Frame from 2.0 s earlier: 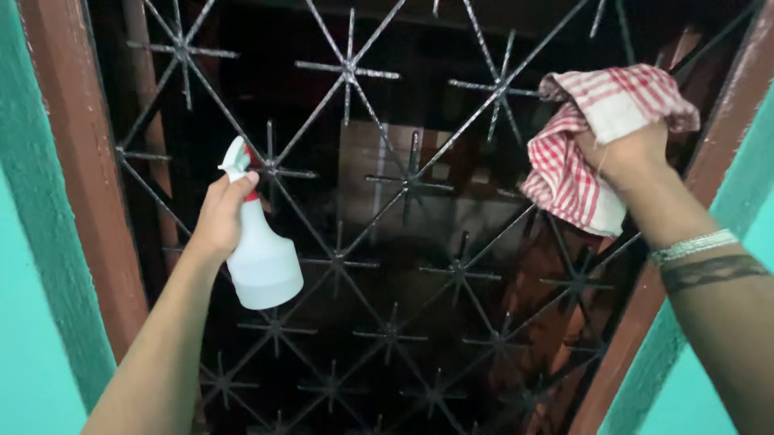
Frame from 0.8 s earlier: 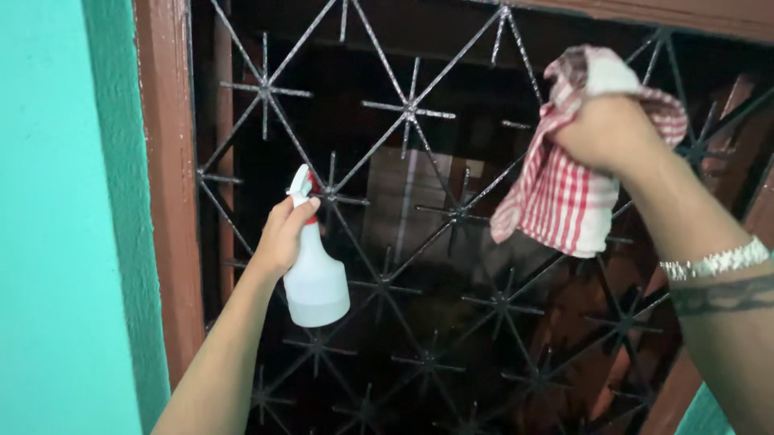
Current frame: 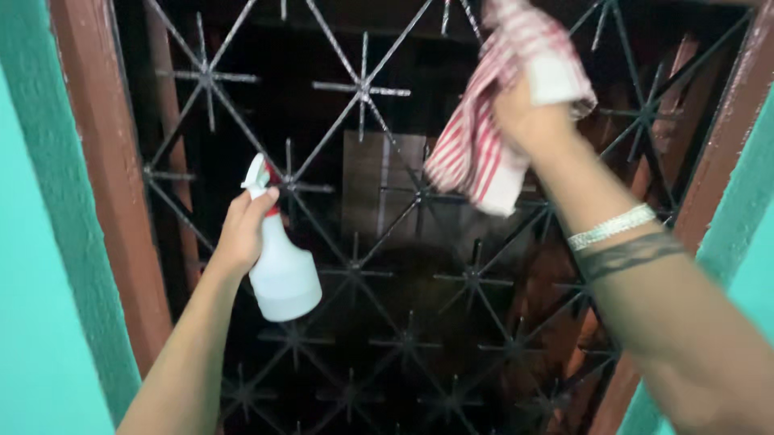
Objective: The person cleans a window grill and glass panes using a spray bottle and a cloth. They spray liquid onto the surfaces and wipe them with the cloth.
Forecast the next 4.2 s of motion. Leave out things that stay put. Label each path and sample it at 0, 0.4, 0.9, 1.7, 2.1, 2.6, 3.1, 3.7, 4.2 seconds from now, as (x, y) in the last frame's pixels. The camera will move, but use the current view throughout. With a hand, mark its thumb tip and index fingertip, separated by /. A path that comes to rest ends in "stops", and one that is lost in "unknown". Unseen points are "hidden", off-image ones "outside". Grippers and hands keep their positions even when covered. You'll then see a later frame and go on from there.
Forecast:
red and white checkered cloth: (508, 103) (501, 153) (500, 89) (516, 68) (483, 129) (502, 78) (496, 139) (483, 92) (491, 112)
right hand: (509, 81)/(515, 31) (502, 156)/(489, 125) (474, 93)/(483, 51) (488, 60)/(499, 26) (461, 150)/(463, 97) (476, 84)/(493, 39) (489, 138)/(487, 100) (465, 109)/(479, 53) (470, 131)/(481, 76)

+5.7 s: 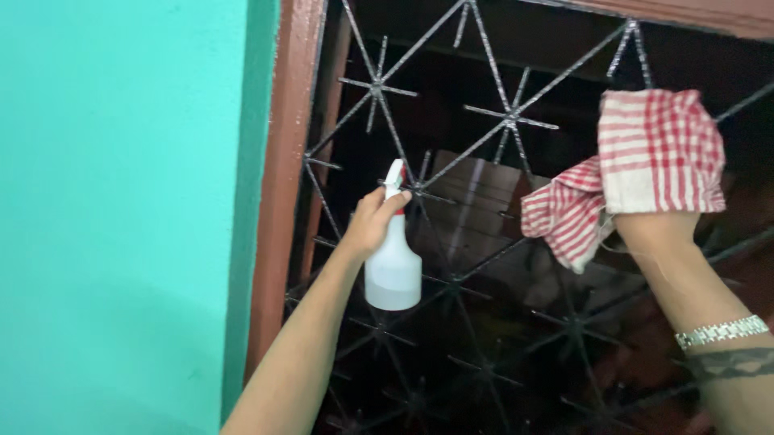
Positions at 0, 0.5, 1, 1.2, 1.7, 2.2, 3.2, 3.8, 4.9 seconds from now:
red and white checkered cloth: (635, 169) (687, 115) (657, 179) (693, 157) (640, 141) (704, 139) (593, 177) (576, 177) (578, 175)
right hand: (611, 165)/(638, 125) (663, 128)/(702, 74) (619, 169)/(648, 105) (637, 146)/(684, 71) (622, 157)/(645, 75) (705, 148)/(703, 113) (584, 170)/(605, 151) (578, 167)/(587, 169) (599, 169)/(594, 172)

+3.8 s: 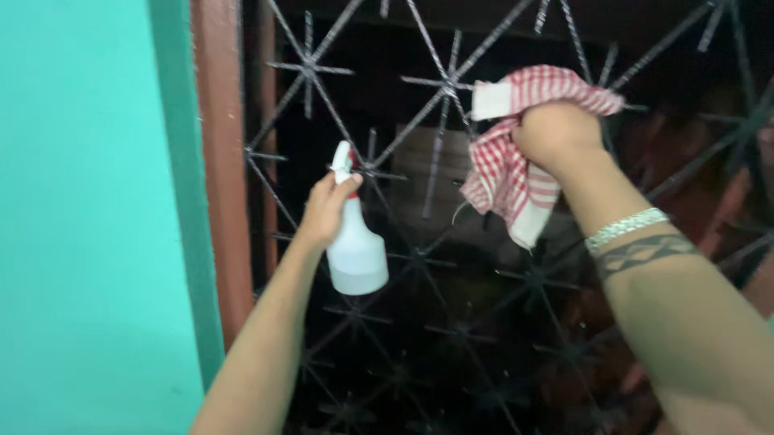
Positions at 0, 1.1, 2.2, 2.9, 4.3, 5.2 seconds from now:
red and white checkered cloth: (520, 139) (522, 137) (533, 143) (530, 145) (461, 158) (483, 155)
right hand: (520, 129)/(530, 130) (540, 129)/(536, 132) (544, 139)/(541, 133) (544, 131)/(542, 132) (460, 104)/(465, 82) (480, 120)/(480, 119)

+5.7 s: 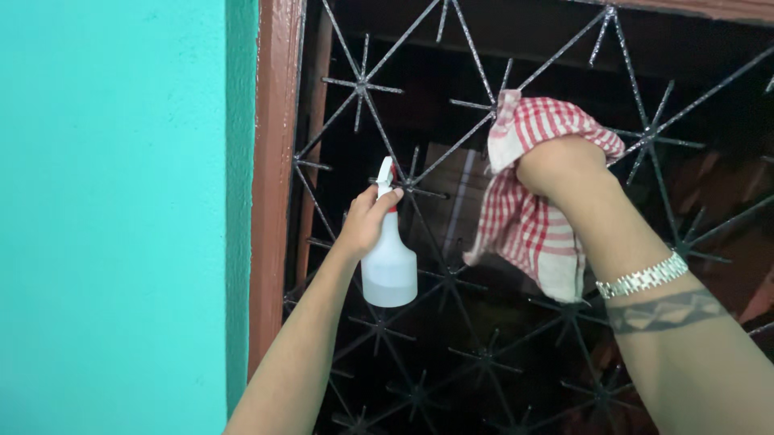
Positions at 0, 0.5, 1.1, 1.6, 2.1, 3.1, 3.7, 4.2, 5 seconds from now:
white spray bottle with red trigger: (388, 244) (384, 244) (386, 243) (384, 244) (359, 224) (312, 335) (300, 311) (304, 300) (308, 301)
red and white checkered cloth: (532, 187) (521, 177) (531, 188) (519, 178) (524, 182) (526, 187) (480, 172) (398, 220) (364, 221)
left hand: (396, 192)/(396, 203) (393, 192)/(394, 197) (395, 191)/(395, 198) (398, 203)/(387, 198) (366, 171)/(358, 162) (353, 287)/(366, 250) (329, 259)/(331, 226) (317, 251)/(310, 225) (326, 263)/(326, 232)
right hand: (534, 171)/(536, 170) (523, 135)/(522, 131) (530, 176)/(536, 165) (531, 152)/(533, 154) (529, 161)/(531, 155) (530, 162)/(528, 155) (454, 156)/(468, 108) (374, 218)/(388, 182) (366, 207)/(367, 206)

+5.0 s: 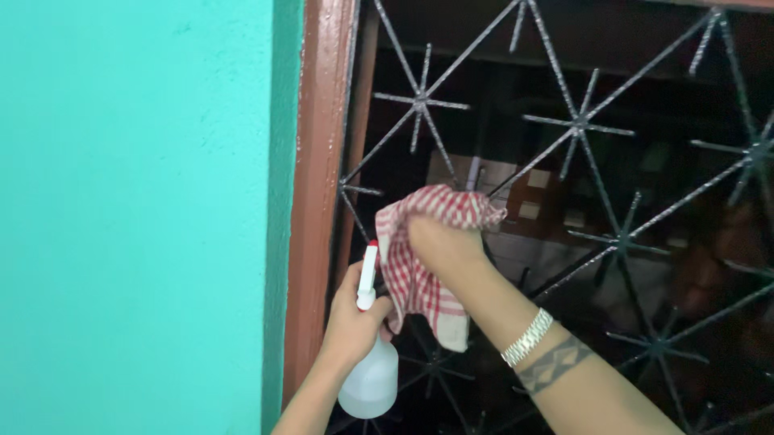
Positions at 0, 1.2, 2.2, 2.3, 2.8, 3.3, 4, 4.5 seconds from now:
white spray bottle with red trigger: (370, 347) (352, 362) (353, 370) (351, 372) (354, 374) (349, 374) stops
red and white checkered cloth: (417, 248) (342, 222) (354, 262) (348, 255) (356, 266) (462, 213) (404, 233) (448, 249)
left hand: (388, 302)/(382, 265) (365, 316)/(356, 308) (361, 323)/(367, 322) (359, 326)/(360, 325) (360, 322)/(364, 331) (357, 328)/(349, 299) (360, 325)/(354, 301) (359, 331)/(351, 307)
right hand: (420, 233)/(418, 231) (343, 225)/(343, 230) (344, 255)/(351, 230) (348, 241)/(353, 226) (343, 253)/(355, 239) (476, 180)/(479, 156) (410, 224)/(410, 224) (448, 280)/(453, 282)

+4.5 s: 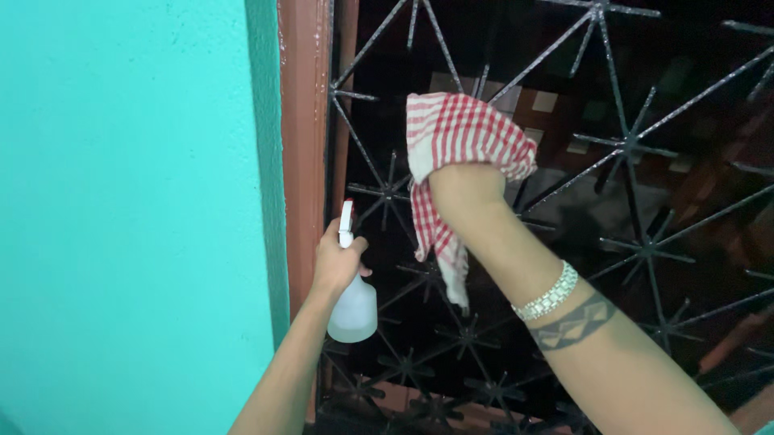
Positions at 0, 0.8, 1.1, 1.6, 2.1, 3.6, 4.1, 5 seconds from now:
white spray bottle with red trigger: (352, 285) (351, 285) (350, 284) (351, 285) (350, 286) (349, 285) (350, 285) (359, 314)
red and white checkered cloth: (450, 160) (446, 168) (432, 157) (455, 173) (463, 184) (464, 207) (466, 194) (358, 235)
left hand: (361, 242)/(352, 221) (359, 240)/(352, 219) (360, 240)/(354, 220) (362, 241)/(356, 222) (361, 242)/(356, 223) (360, 241)/(355, 222) (359, 241)/(352, 220) (358, 249)/(358, 237)
right hand: (449, 190)/(454, 193) (437, 191)/(438, 196) (426, 157)/(427, 162) (449, 191)/(452, 199) (452, 202)/(455, 202) (432, 185)/(439, 174) (441, 189)/(450, 188) (349, 209)/(358, 215)

